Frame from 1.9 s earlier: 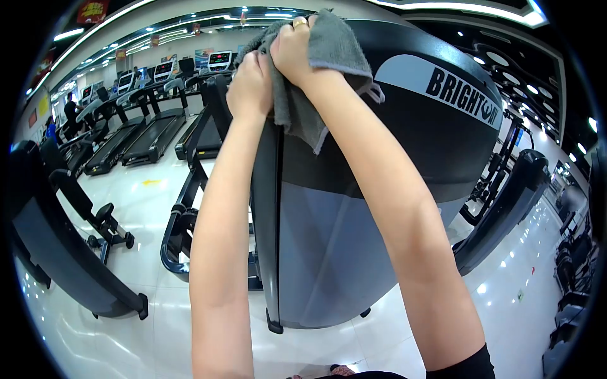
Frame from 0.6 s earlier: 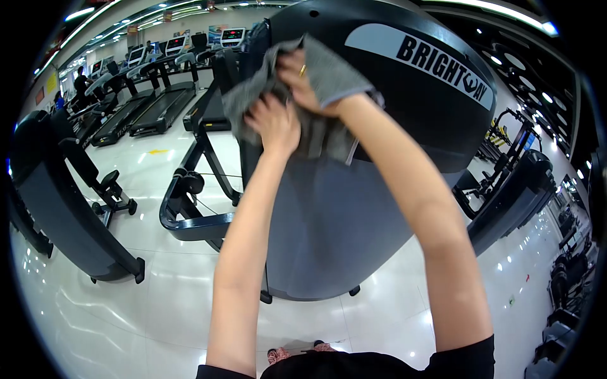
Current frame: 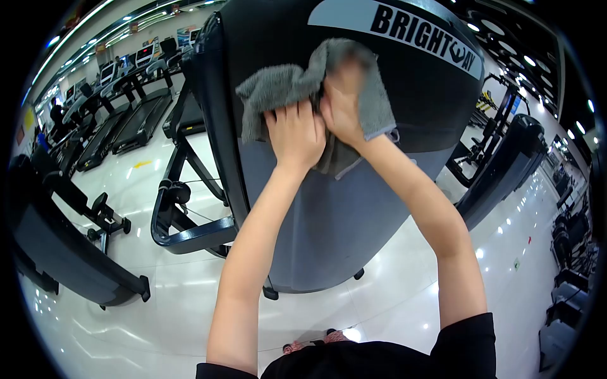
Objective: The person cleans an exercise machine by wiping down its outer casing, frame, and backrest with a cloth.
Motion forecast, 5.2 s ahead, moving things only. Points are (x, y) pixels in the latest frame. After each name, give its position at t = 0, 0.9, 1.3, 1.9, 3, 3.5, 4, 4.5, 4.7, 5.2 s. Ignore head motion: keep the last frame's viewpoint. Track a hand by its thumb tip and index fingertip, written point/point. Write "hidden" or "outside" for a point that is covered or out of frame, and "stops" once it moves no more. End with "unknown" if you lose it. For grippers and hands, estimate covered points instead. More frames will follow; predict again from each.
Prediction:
gray cleaning cloth: (318, 95) (361, 137) (431, 131) (444, 139) (358, 142) (238, 233) (208, 241) (210, 225) (214, 227) (204, 232)
left hand: (317, 114)/(302, 86) (355, 155)/(352, 125) (427, 148)/(429, 124) (441, 154)/(445, 139) (354, 157)/(345, 133) (249, 243)/(235, 227) (215, 252)/(203, 240) (213, 231)/(209, 219) (212, 230)/(211, 224) (203, 232)/(203, 227)
right hand: (322, 99)/(320, 74) (369, 144)/(371, 123) (434, 139)/(439, 123) (443, 143)/(449, 129) (363, 150)/(372, 140) (251, 242)/(244, 219) (218, 246)/(222, 234) (214, 221)/(222, 222) (216, 219)/(224, 222) (209, 222)/(215, 223)

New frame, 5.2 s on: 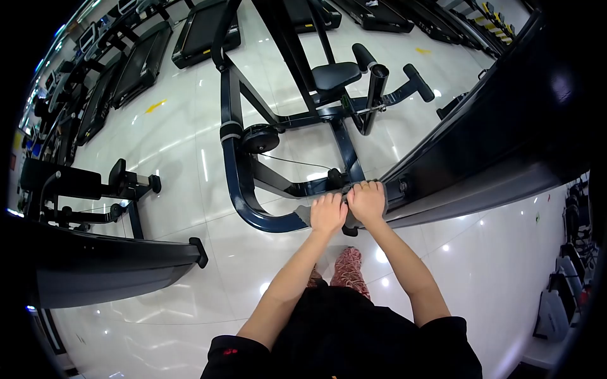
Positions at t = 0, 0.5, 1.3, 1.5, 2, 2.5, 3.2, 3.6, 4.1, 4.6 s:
gray cleaning cloth: (344, 205) (322, 213) (305, 215) (315, 215) (363, 200) (363, 201) (338, 208) (300, 218) (298, 218) (310, 217)
left hand: (344, 204)/(340, 197) (315, 201)/(311, 209) (296, 209)/(293, 213) (303, 207)/(299, 209) (355, 190)/(349, 192) (355, 192)/(349, 194) (330, 200)/(322, 203) (291, 211)/(287, 211) (291, 214)/(287, 214) (305, 211)/(300, 210)
right hand: (353, 190)/(358, 190) (328, 196)/(335, 196) (304, 210)/(311, 206) (316, 210)/(323, 203) (366, 192)/(373, 189) (365, 191)/(373, 188) (344, 196)/(354, 192) (298, 212)/(307, 208) (297, 212)/(305, 210) (311, 212)/(315, 208)

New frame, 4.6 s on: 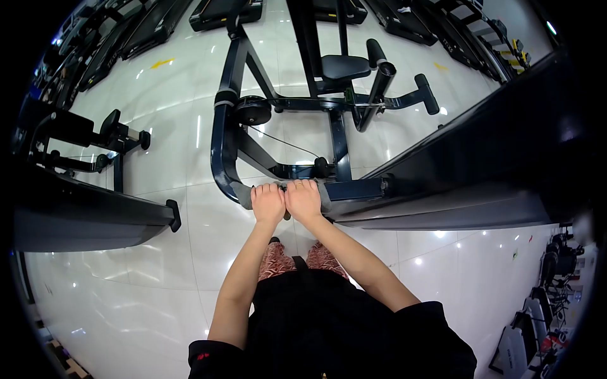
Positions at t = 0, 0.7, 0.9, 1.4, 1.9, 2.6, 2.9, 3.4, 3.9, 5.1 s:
gray cleaning cloth: (285, 197) (347, 195) (345, 194) (336, 194) (304, 197) (291, 197) (330, 193) (343, 192) (350, 191) (351, 189)
left hand: (281, 190)/(276, 188) (345, 179)/(340, 183) (343, 179)/(338, 183) (332, 183)/(325, 185) (297, 189)/(290, 189) (285, 187)/(282, 190) (331, 173)/(324, 179) (347, 173)/(340, 180) (348, 188)/(349, 172) (353, 192)/(354, 175)
right hand: (286, 192)/(291, 189) (353, 182)/(355, 182) (351, 182)/(355, 182) (345, 180)/(353, 180) (312, 180)/(319, 182) (290, 188)/(296, 188) (337, 176)/(341, 180) (352, 176)/(354, 176) (354, 192)/(359, 178) (354, 191)/(361, 176)

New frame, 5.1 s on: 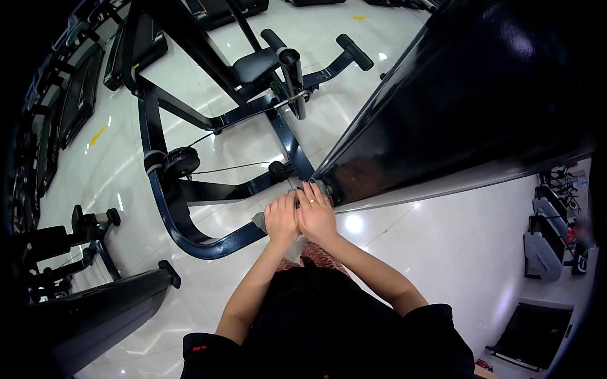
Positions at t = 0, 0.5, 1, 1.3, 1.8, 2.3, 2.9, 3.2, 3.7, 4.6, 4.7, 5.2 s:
gray cleaning cloth: (296, 207) (290, 207) (290, 210) (290, 209) (290, 210) (287, 209) (274, 220) (238, 237) (225, 240) (289, 210) stops
left hand: (299, 209)/(293, 191) (294, 199)/(288, 201) (293, 204)/(286, 201) (296, 213)/(285, 196) (288, 230)/(280, 213) (283, 202)/(275, 194) (268, 213)/(264, 216) (232, 232)/(229, 234) (209, 231)/(209, 234) (276, 193)/(277, 201) (275, 195)/(276, 205) (273, 201)/(273, 209)
right hand: (300, 209)/(301, 190) (290, 190)/(292, 188) (288, 197)/(289, 190) (294, 216)/(292, 197) (289, 233)/(288, 208) (290, 200)/(294, 190) (272, 212)/(278, 208) (236, 233)/(242, 228) (214, 234)/(226, 239) (288, 194)/(296, 198) (286, 195)/(295, 199) (284, 198)/(291, 201)

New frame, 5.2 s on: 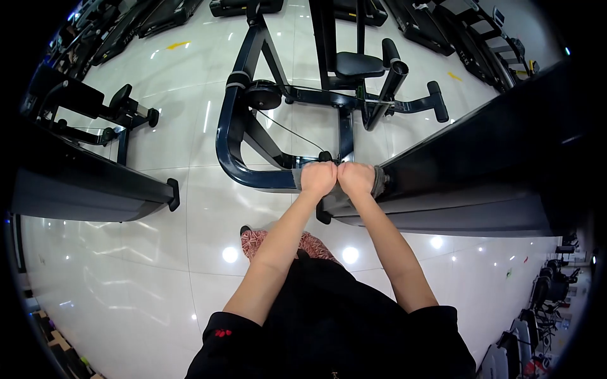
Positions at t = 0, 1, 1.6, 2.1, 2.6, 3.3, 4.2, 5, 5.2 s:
gray cleaning cloth: (338, 183) (259, 178) (248, 167) (235, 152) (235, 145) (232, 124) (230, 128) (279, 184) (295, 186)
left hand: (333, 165)/(328, 173) (250, 179)/(252, 167) (234, 161)/(237, 154) (226, 139)/(238, 133) (228, 131)/(239, 129) (230, 114)/(241, 112) (231, 117)/(239, 115) (271, 178)/(274, 176) (287, 177)/(289, 175)
right hand: (345, 167)/(347, 174) (260, 170)/(266, 170) (244, 155)/(249, 162) (235, 136)/(238, 143) (239, 132)/(239, 138) (240, 117)/(238, 122) (237, 120)/(236, 127) (282, 166)/(288, 172) (300, 158)/(303, 167)

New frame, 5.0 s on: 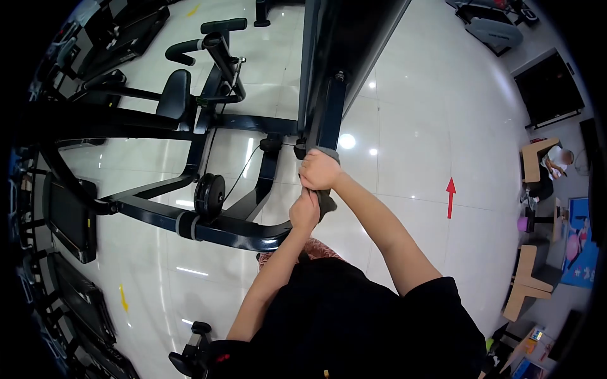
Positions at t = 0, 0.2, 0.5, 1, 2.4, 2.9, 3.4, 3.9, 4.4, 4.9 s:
gray cleaning cloth: (321, 185) (326, 168) (328, 158) (324, 156) (244, 234) (243, 235) (276, 228) (269, 229) (237, 233) (240, 234)
left hand: (313, 192)/(308, 190) (316, 175)/(311, 174) (318, 161)/(313, 164) (316, 161)/(310, 159) (232, 240)/(233, 225) (239, 246)/(241, 227) (285, 246)/(279, 224) (273, 246)/(267, 232) (229, 247)/(230, 227) (238, 249)/(239, 229)
right hand: (302, 179)/(309, 175) (299, 159)/(308, 158) (298, 144)/(308, 145) (300, 145)/(308, 144) (237, 232)/(242, 228) (241, 235)/(246, 231) (281, 228)/(287, 227) (271, 228)/(276, 231) (234, 234)/(239, 229) (244, 245)/(243, 229)

